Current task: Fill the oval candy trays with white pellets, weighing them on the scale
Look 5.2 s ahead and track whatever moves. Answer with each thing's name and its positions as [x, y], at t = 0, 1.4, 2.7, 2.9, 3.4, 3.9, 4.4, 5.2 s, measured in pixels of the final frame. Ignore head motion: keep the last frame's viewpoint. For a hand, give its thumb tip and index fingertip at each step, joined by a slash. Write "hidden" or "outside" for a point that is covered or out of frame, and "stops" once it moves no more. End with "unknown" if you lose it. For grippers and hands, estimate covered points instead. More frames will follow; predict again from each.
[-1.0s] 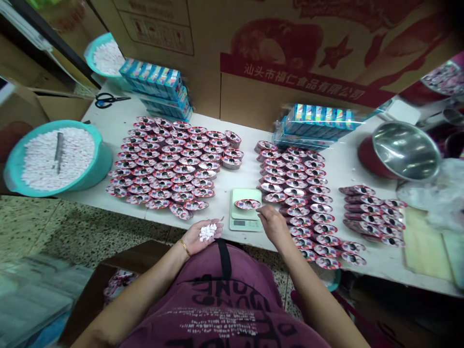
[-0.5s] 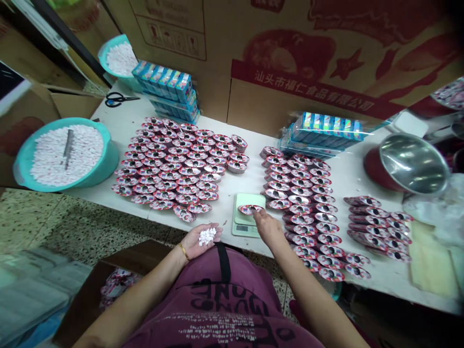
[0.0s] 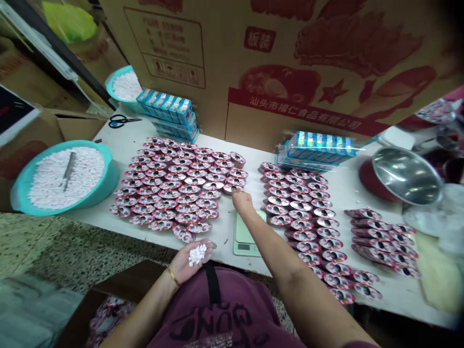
handful of white pellets: [197, 254] [212, 260] [210, 256] [210, 257] [205, 252] [195, 251] [215, 246] [212, 263]
oval candy tray: [281, 220] [281, 220] [281, 220] [281, 220] [252, 228] [231, 197] stops
oval candy tray: [276, 210] [276, 210] [276, 210] [276, 210] [276, 210] [276, 210] [272, 216] [255, 230]
left hand: [200, 244]/[207, 240] [215, 251]/[223, 248] [213, 247]/[220, 244] [212, 248]/[220, 244] [208, 244]/[215, 241] [198, 241]/[204, 237] [218, 237]/[226, 234] [218, 251]/[223, 253]
right hand: [235, 193]/[233, 193] [276, 251]/[269, 244] [270, 233]/[260, 227] [279, 234]/[273, 227] [260, 235]/[257, 221] [245, 203]/[244, 194] [275, 224]/[274, 223] [219, 267]/[216, 265]

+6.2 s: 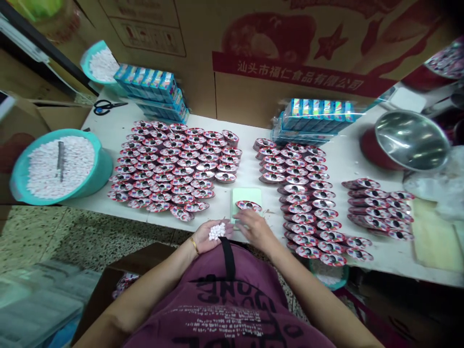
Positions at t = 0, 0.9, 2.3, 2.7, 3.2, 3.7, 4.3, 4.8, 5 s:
handful of white pellets: [217, 231] [222, 232] [219, 234] [225, 238] [221, 231] [202, 231] [190, 234] [182, 234] [180, 235]
oval candy tray: [248, 205] [248, 205] [248, 205] [248, 205] [248, 205] [248, 205] [245, 206] [226, 188] [219, 184]
left hand: [220, 223]/[227, 222] [227, 224]/[235, 222] [222, 226]/[231, 224] [229, 231]/[237, 228] [224, 223]/[233, 222] [205, 225]/[212, 220] [192, 226]/[199, 221] [183, 226]/[191, 220] [181, 226]/[189, 220]
right hand: [238, 224]/[233, 218] [235, 236]/[228, 227] [259, 231]/[254, 226] [235, 242]/[231, 239] [255, 214]/[251, 208] [265, 216]/[268, 202] [245, 213]/[246, 195] [229, 194]/[227, 183] [220, 188]/[217, 178]

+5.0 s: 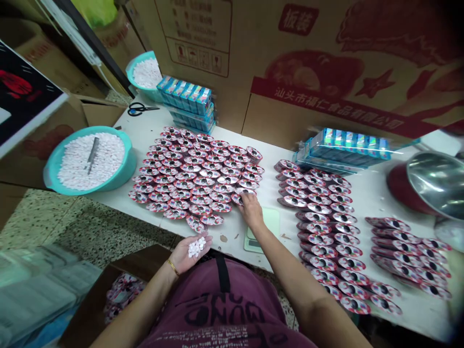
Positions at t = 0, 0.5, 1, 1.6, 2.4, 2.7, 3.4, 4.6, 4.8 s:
handful of white pellets: [196, 247] [216, 244] [229, 249] [241, 249] [240, 261] [244, 258] [239, 253] [240, 258] [241, 256]
pale green digital scale: [262, 232] [272, 233] [277, 238] stops
oval candy tray: [294, 201] [294, 201] [290, 205] [283, 240] stops
left hand: [199, 238]/[206, 233] [220, 237]/[227, 234] [233, 241]/[240, 239] [245, 242]/[252, 242] [248, 253]/[251, 255] [250, 250]/[255, 254] [244, 245]/[251, 246] [247, 248]/[251, 252] [247, 248]/[251, 253]
right hand: [240, 204]/[239, 193] [255, 231]/[255, 223] [297, 212]/[294, 211] [309, 253]/[304, 244] [250, 266]/[245, 263] [264, 260]/[258, 258] [316, 252]/[311, 246] [252, 265]/[247, 262] [253, 265]/[247, 263]

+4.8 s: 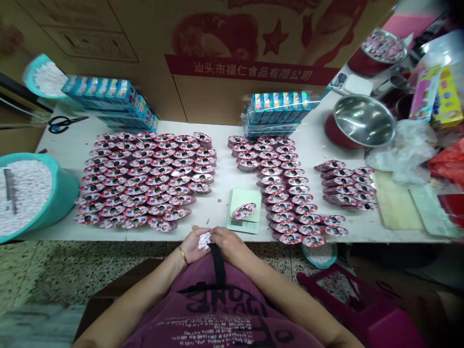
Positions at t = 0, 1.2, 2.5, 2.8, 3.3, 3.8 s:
handful of white pellets: [204, 240] [202, 239] [181, 239] [201, 228] [202, 243] [205, 242]
oval candy tray: [249, 163] [249, 163] [244, 167] [240, 205] [245, 205] [245, 205]
left hand: [210, 231]/[214, 233] [205, 229]/[213, 228] [183, 230]/[190, 227] [201, 220]/[210, 218] [208, 234]/[213, 230] [210, 234]/[218, 231]

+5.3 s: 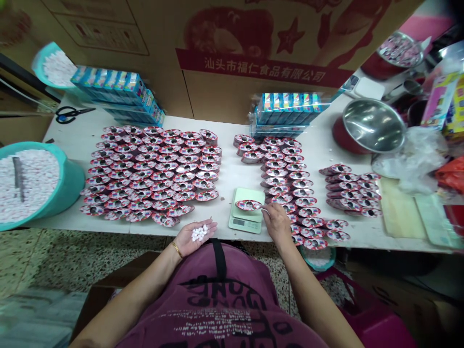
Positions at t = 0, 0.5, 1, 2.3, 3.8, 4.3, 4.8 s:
oval candy tray: [249, 205] [249, 205] [247, 205] [201, 206] stops
oval candy tray: [278, 190] [278, 190] [278, 190] [267, 191] [245, 206] stops
left hand: [202, 226]/[211, 221] [200, 225]/[209, 220] [202, 226]/[211, 220] [200, 222]/[208, 217] [211, 225]/[221, 224] [206, 225]/[215, 222] [203, 229]/[211, 223]
right hand: [264, 211]/[262, 208] [260, 206]/[258, 205] [253, 205]/[252, 202] [265, 198]/[268, 198] [253, 208]/[249, 203] [274, 220]/[270, 216] [254, 213]/[254, 196]

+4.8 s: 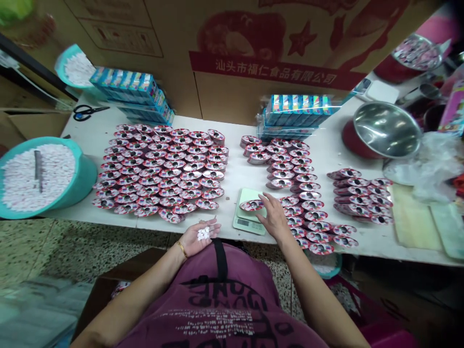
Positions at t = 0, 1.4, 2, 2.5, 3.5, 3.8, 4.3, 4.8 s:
handful of white pellets: [204, 234] [227, 240] [193, 239] [205, 243] [230, 258] [230, 256] [230, 248] [231, 247]
oval candy tray: [252, 205] [257, 206] [199, 216] stops
oval candy tray: [299, 244] [299, 244] [299, 244] [296, 242] [255, 211] stops
left hand: [207, 227]/[215, 221] [228, 229]/[234, 228] [198, 229]/[202, 226] [209, 236]/[212, 231] [233, 245]/[239, 248] [235, 244]/[239, 246] [233, 238]/[242, 236] [233, 238]/[242, 235]
right hand: [259, 213]/[260, 196] [250, 225]/[245, 217] [210, 223]/[206, 211] [304, 252]/[299, 248] [239, 257]/[233, 255] [242, 258]/[234, 255] [260, 218]/[254, 217] [268, 216]/[260, 209]

